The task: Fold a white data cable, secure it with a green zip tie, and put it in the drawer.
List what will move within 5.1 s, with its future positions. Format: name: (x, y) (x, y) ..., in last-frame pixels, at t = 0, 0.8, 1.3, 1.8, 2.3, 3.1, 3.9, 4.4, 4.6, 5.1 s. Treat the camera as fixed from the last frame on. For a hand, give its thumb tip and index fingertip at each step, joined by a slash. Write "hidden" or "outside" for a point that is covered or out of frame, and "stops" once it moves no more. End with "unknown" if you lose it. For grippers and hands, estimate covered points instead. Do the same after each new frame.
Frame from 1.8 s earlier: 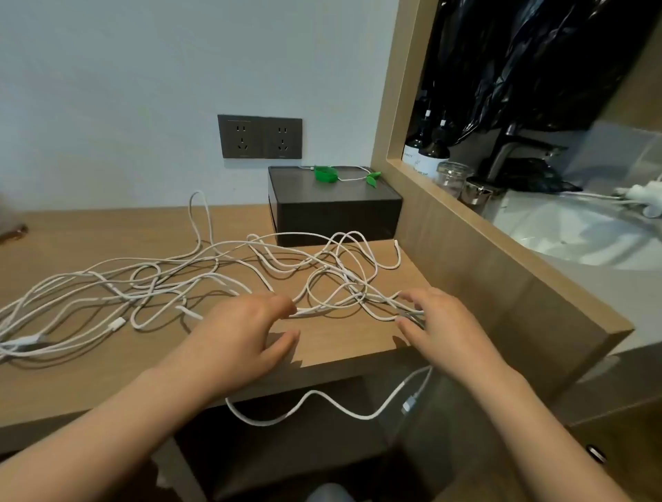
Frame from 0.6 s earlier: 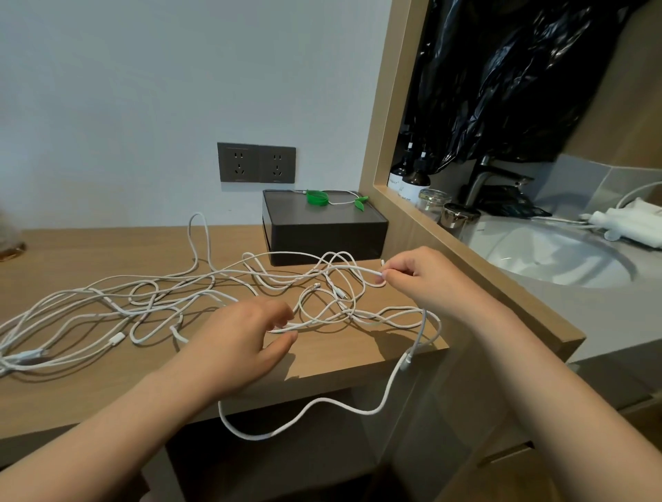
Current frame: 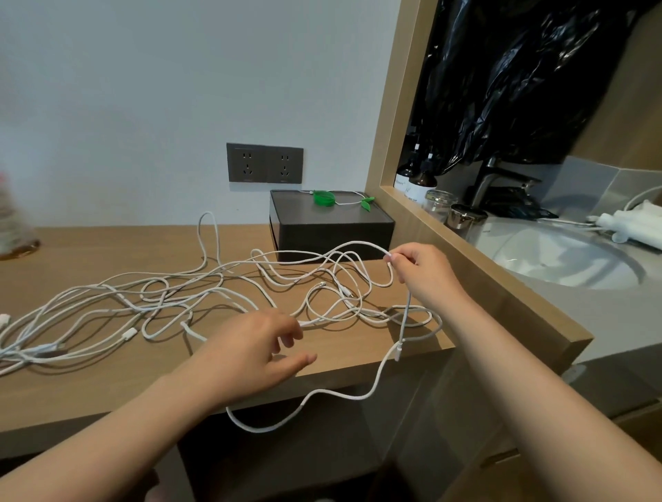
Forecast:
white data cable: (321, 391) (381, 369) (361, 223) (354, 226) (347, 203) (377, 188) (366, 199) (391, 167) (387, 159) (344, 212)
left hand: (319, 349)/(308, 335) (372, 392)/(367, 396) (308, 270)/(312, 275) (327, 277)/(327, 278) (361, 286)/(365, 275) (310, 239)/(322, 250) (318, 220)/(341, 238) (300, 206)/(327, 209) (305, 211)/(331, 208) (288, 169)/(310, 159)
right hand: (393, 250)/(381, 256) (415, 241)/(397, 244) (412, 231)/(396, 234) (404, 234)/(390, 237) (385, 214)/(374, 217) (427, 160)/(430, 125) (384, 206)/(379, 211) (427, 195)/(416, 201) (414, 194)/(402, 200) (364, 243)/(362, 264)

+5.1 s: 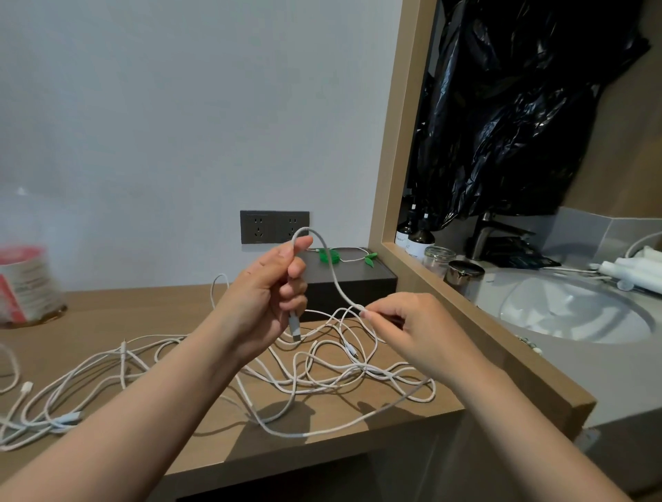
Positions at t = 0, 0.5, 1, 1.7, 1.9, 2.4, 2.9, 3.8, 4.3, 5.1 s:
white data cable: (341, 290) (354, 278) (321, 307) (321, 337) (327, 335) (340, 316) (345, 286) (341, 304) (333, 311) (330, 306)
left hand: (293, 248)/(312, 239) (279, 255)/(295, 253) (274, 244)/(292, 248) (276, 251)/(287, 276) (262, 244)/(270, 268) (277, 267)/(288, 284) (317, 284)/(325, 305) (325, 294)/(335, 314) (324, 294)/(347, 330) (321, 286)/(347, 318)
right hand: (363, 310)/(363, 330) (389, 302)/(377, 299) (351, 330)/(337, 323) (353, 339)/(349, 348) (366, 347)/(361, 358) (375, 320)/(370, 320) (366, 292)/(359, 292) (350, 273)/(349, 279) (350, 277)/(349, 282) (347, 278)/(345, 271)

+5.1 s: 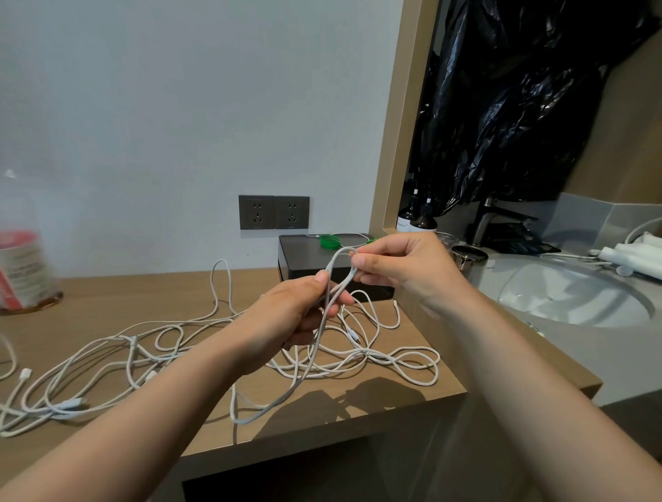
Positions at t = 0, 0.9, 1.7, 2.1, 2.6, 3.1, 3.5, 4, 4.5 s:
white data cable: (335, 290) (281, 268) (267, 257) (266, 271) (281, 260) (283, 262) (290, 261) (320, 276) (332, 285)
left hand: (327, 269)/(353, 302) (271, 235)/(289, 256) (250, 217)/(269, 233) (249, 218)/(265, 235) (281, 239)/(289, 263) (291, 252)/(287, 274) (301, 262)/(295, 286) (320, 289)/(320, 291) (338, 285)/(344, 303)
right hand: (353, 261)/(351, 255) (330, 328)/(319, 333) (293, 345)/(275, 347) (304, 339)/(296, 355) (370, 335)/(367, 345) (382, 337)/(375, 338) (388, 295)/(383, 301) (367, 258)/(360, 266) (361, 256)/(356, 262)

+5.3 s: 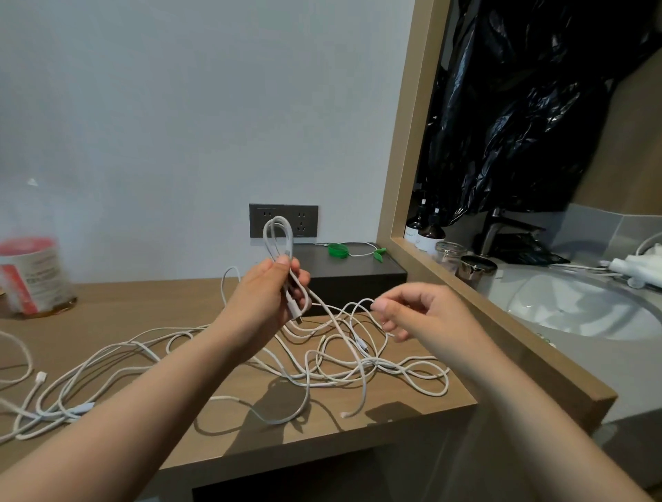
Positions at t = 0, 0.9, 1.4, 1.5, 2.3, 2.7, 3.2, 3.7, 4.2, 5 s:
white data cable: (287, 269) (278, 281) (285, 273) (289, 278) (299, 301) (298, 303) (315, 320) (333, 328) (334, 328) (346, 319)
left hand: (286, 255)/(303, 269) (270, 260)/(288, 274) (287, 263)/(299, 284) (289, 269)/(302, 290) (305, 297)/(312, 321) (303, 296)/(308, 319) (332, 326)/(326, 332) (357, 352)/(346, 344) (353, 352)/(344, 350) (356, 333)/(351, 320)
right hand: (374, 302)/(369, 310) (369, 357)/(367, 365) (369, 353)/(371, 367) (374, 344)/(370, 353) (376, 337)/(364, 335) (384, 346)/(371, 343) (371, 310)/(360, 297) (362, 301)/(352, 289) (355, 297)/(346, 294) (365, 292)/(360, 309)

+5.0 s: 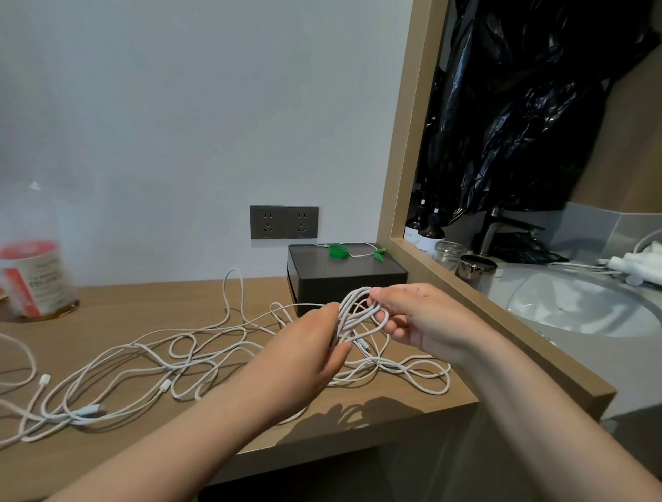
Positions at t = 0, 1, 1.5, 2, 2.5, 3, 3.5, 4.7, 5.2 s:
white data cable: (349, 319) (342, 300) (313, 274) (295, 234) (293, 238) (298, 240) (301, 243) (294, 241) (294, 240)
coiled green tie roll: (338, 250) (338, 250) (338, 250) (338, 250) (348, 230) (327, 243) (327, 243) (327, 243) (355, 218)
left hand: (358, 333)/(353, 320) (328, 317)/(324, 303) (303, 283)/(304, 294) (295, 238)/(293, 254) (293, 244)/(297, 258) (298, 246)/(299, 261) (302, 250)/(301, 264) (294, 248)/(295, 263) (294, 246)/(296, 260)
right hand: (367, 292)/(362, 309) (364, 279)/(359, 290) (341, 263)/(331, 269) (347, 248)/(342, 245) (354, 237)/(352, 238) (375, 234)/(367, 223) (377, 259)/(374, 252) (370, 250)/(366, 249) (365, 227)/(366, 234)

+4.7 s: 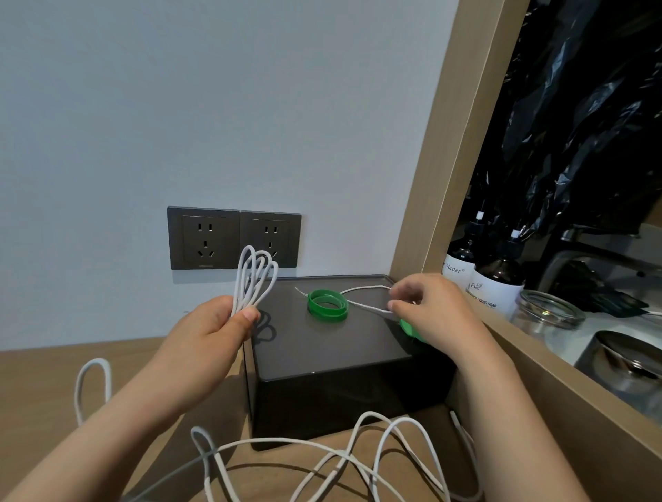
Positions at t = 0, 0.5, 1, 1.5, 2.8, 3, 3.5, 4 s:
white data cable: (251, 286) (251, 283) (257, 286) (270, 291) (297, 350) (279, 333) (255, 317) (271, 329)
green tie strap: (410, 329) (410, 329) (410, 329) (424, 337) (492, 402) (442, 387) (277, 305) (284, 319)
coiled green tie roll: (327, 305) (387, 248) (391, 263) (360, 320) (360, 320) (360, 320) (360, 320) hidden
left hand: (251, 301)/(251, 331) (251, 297)/(253, 327) (256, 302)/(255, 333) (268, 309)/(263, 341) (305, 356)/(318, 383) (289, 342)/(299, 373) (263, 332)/(271, 348) (278, 344)/(274, 368)
right hand: (393, 297)/(385, 294) (391, 260)/(393, 273) (393, 280)/(397, 278) (409, 329)/(413, 324) (463, 360)/(450, 362) (419, 342)/(408, 337) (301, 295)/(296, 293) (303, 321)/(300, 317)

